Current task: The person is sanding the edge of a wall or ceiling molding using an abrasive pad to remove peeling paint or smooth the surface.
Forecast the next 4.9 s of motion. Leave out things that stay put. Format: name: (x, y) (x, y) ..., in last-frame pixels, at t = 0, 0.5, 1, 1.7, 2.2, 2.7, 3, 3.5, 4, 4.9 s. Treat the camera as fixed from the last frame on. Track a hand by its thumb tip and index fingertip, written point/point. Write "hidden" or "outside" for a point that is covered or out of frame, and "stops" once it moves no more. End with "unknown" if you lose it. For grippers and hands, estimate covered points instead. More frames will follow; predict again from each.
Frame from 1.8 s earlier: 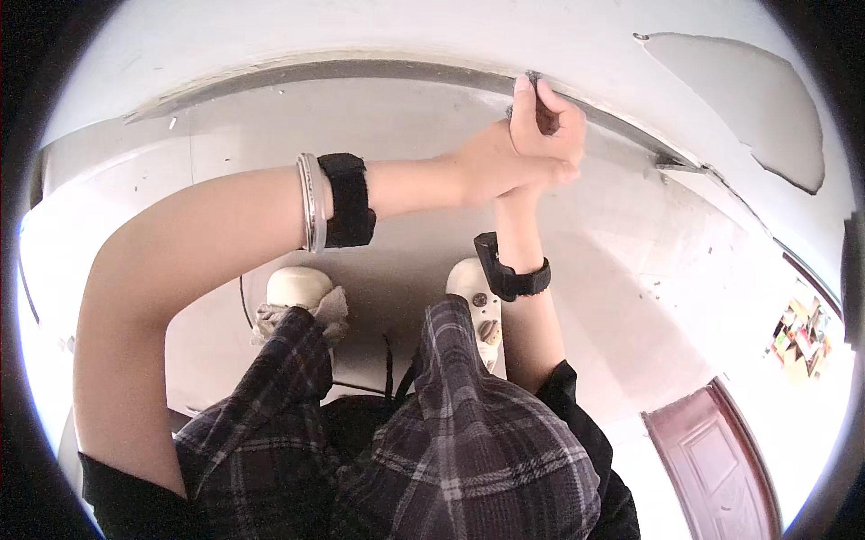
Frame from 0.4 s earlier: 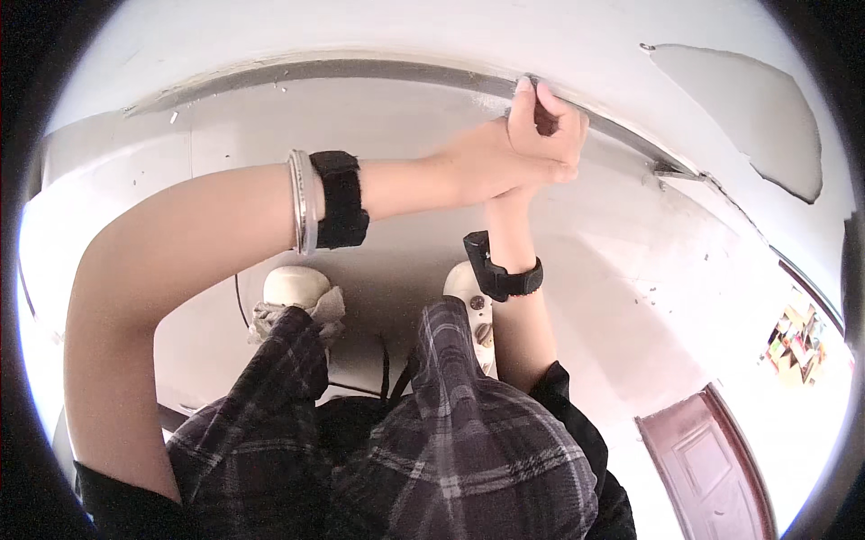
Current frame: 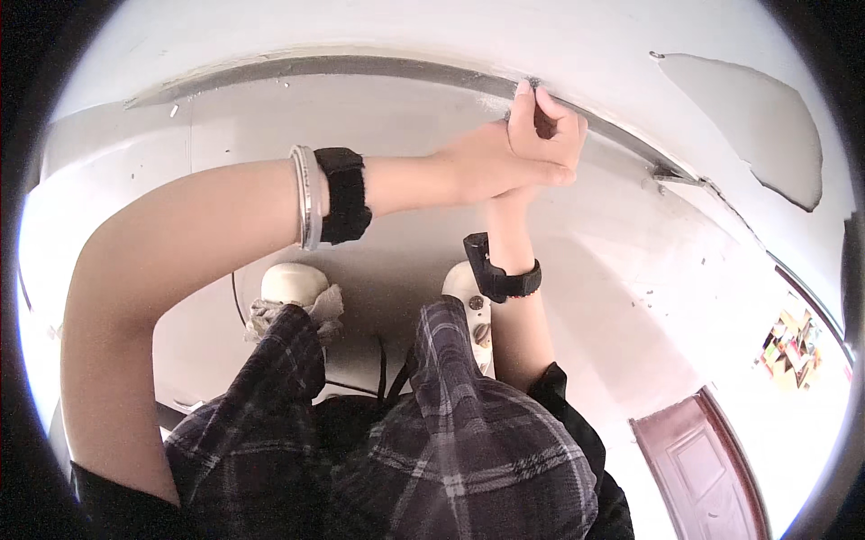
gray steel wool scouring pad: (534, 86) (507, 76) (513, 79) (525, 98) (509, 79) (566, 99) (501, 82) (569, 100) (541, 93) (515, 81)
left hand: (563, 170)/(539, 153) (563, 172)/(539, 150) (554, 162)/(532, 150) (559, 182)/(534, 151) (563, 170)/(544, 155) (589, 186)/(580, 166) (563, 174)/(544, 150) (587, 187)/(576, 161) (562, 180)/(539, 134) (555, 171)/(526, 134)
right hand: (513, 89)/(521, 97) (506, 89)/(514, 94) (499, 89)/(506, 95) (512, 100)/(523, 103) (503, 90)/(513, 88) (554, 103)/(560, 108) (502, 93)/(509, 94) (557, 105)/(562, 107) (526, 95)/(537, 97) (506, 90)/(510, 93)

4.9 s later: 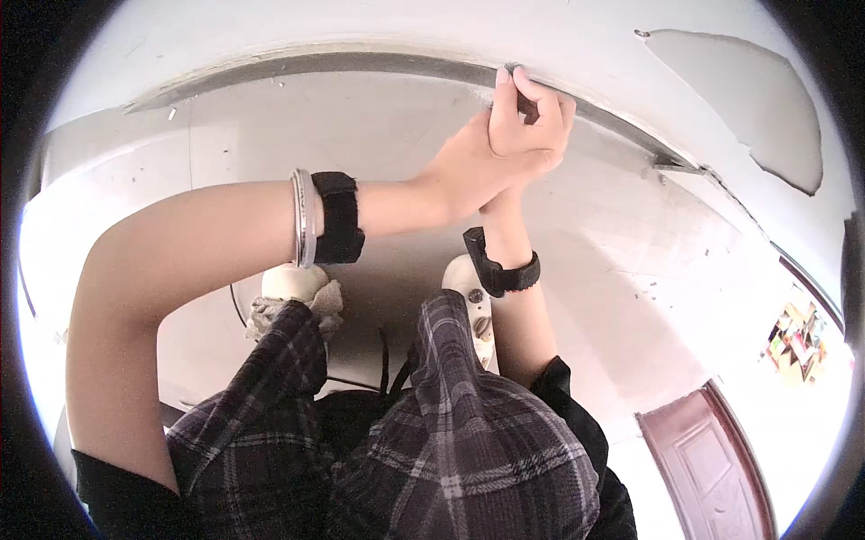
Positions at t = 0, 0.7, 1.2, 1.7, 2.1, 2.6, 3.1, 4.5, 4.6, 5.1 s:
gray steel wool scouring pad: (511, 72) (483, 69) (436, 71) (497, 82) (507, 97) (519, 111) (511, 104) hidden hidden hidden
left hand: (554, 161)/(524, 126) (525, 147)/(499, 114) (519, 134)/(494, 107) (551, 172)/(512, 121) (541, 165)/(515, 126) (512, 115)/(500, 90) (498, 99)/(483, 87) (556, 136)/(509, 108) (549, 136)/(500, 111) (555, 147)/(502, 116)
right hand: (501, 82)/(506, 84) (473, 78)/(482, 81) (442, 80)/(455, 78) (494, 89)/(511, 78) (517, 96)/(524, 83) (536, 109)/(531, 92) (491, 119)/(514, 85) (489, 85)/(491, 66) (491, 85)/(489, 67) (496, 94)/(502, 72)

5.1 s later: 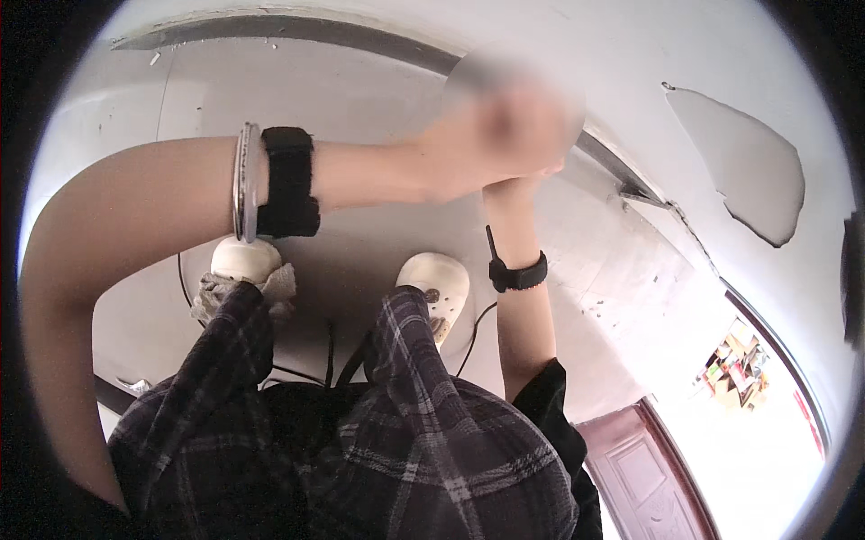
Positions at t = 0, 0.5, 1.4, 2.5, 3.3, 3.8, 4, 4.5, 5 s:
left hand: (541, 161)/(489, 121) (546, 158)/(485, 121) (543, 145)/(471, 114) (544, 152)/(472, 116) (562, 150)/(480, 119) (570, 158)/(477, 113) (570, 164)/(488, 124) (559, 151)/(473, 116) (493, 128)/(432, 111)
right hand: (491, 99)/(504, 80) (487, 90)/(501, 80) (469, 91)/(484, 78) (479, 90)/(494, 79) (483, 87)/(498, 78) (477, 88)/(494, 77) (503, 94)/(521, 87) (481, 92)/(502, 81) (415, 84)/(429, 71)

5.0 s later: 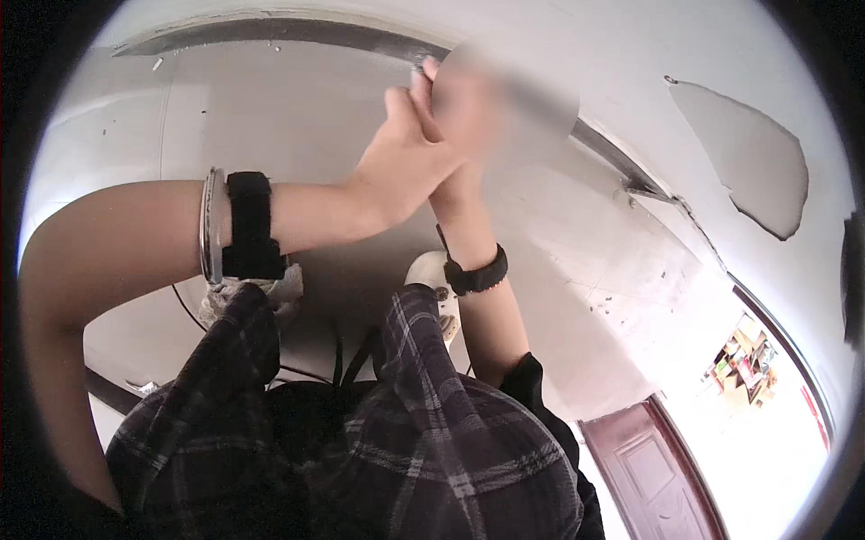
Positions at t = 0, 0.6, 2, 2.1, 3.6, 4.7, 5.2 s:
gray steel wool scouring pad: (420, 63) hidden hidden hidden (411, 58) (519, 214) (520, 144)
left hand: (498, 127)/(436, 111) (528, 132)/(462, 102) (507, 128)/(455, 111) (519, 140)/(460, 115) (492, 111)/(432, 107) (459, 232)/(446, 228) (428, 155)/(426, 176)
right hand: (419, 85)/(433, 71) (462, 75)/(476, 70) (450, 92)/(460, 85) (459, 93)/(470, 86) (409, 81)/(420, 76) (510, 216)/(520, 193) (498, 144)/(517, 121)

